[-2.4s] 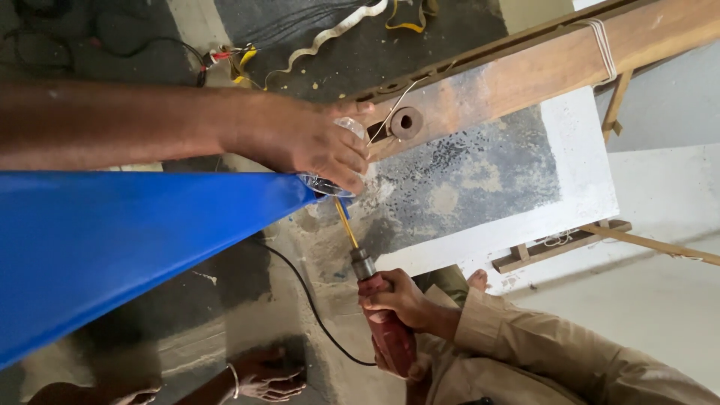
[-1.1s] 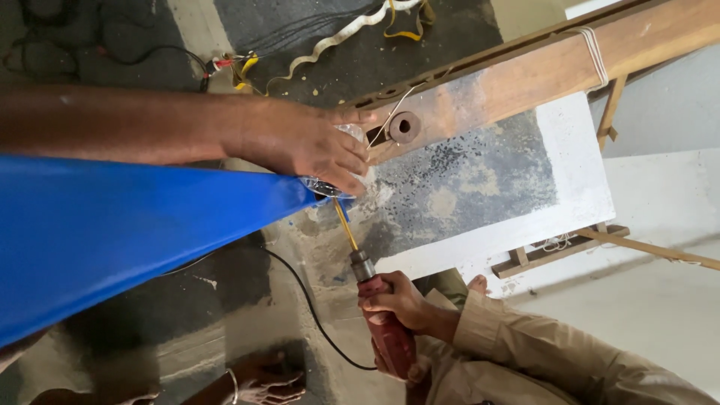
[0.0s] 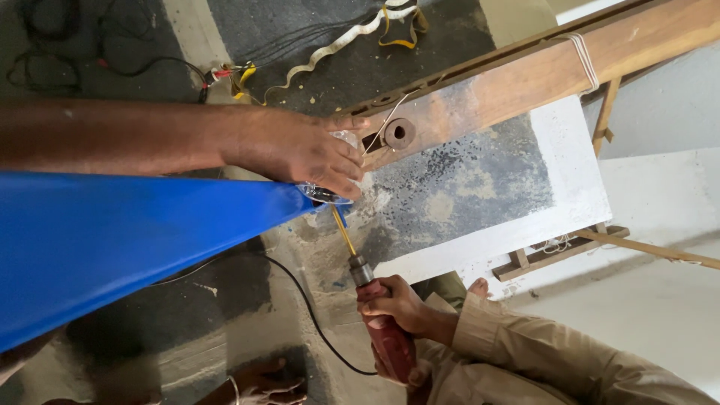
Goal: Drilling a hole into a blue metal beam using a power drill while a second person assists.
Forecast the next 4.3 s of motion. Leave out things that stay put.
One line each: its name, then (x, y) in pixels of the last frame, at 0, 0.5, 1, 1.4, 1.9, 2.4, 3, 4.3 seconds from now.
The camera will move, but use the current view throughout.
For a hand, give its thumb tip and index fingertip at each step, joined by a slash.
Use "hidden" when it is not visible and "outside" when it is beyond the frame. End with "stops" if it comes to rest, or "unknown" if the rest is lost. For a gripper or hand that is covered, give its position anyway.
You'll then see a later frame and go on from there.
left hand: (267, 366)/(290, 382) (273, 358)/(296, 374) (267, 361)/(292, 379) (270, 360)/(295, 379) (272, 364)/(295, 379) (273, 356)/(297, 374) (278, 351)/(296, 359) (267, 356)/(292, 373)

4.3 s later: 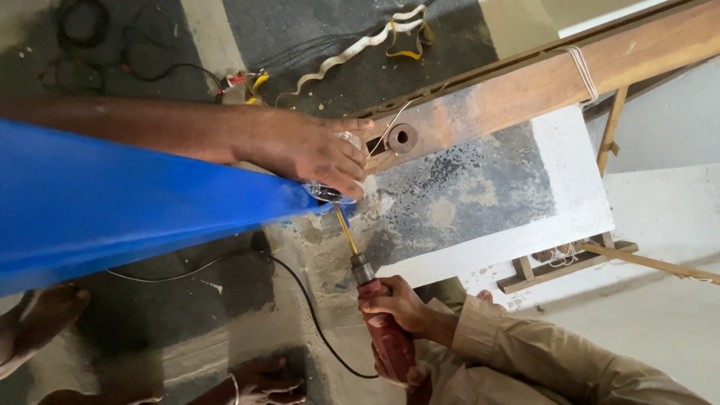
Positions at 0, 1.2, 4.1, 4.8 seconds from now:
clear plastic cup: (340, 172) (343, 169) (355, 167) (355, 172)
left hand: (270, 362)/(295, 380) (273, 359)/(297, 371) (286, 360)/(303, 373) (287, 350)/(300, 360)

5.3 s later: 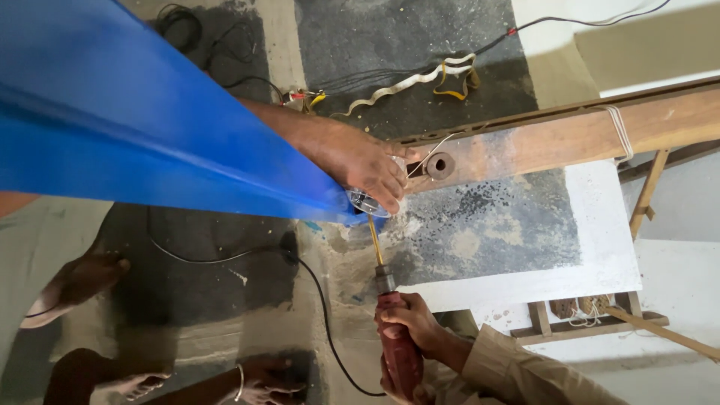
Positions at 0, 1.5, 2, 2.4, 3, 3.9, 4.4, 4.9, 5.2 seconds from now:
left hand: (273, 362)/(293, 386) (285, 361)/(299, 379) (286, 362)/(297, 378) (288, 362)/(296, 375) (285, 359)/(296, 371) (290, 359)/(298, 368) (274, 362)/(297, 380) stops

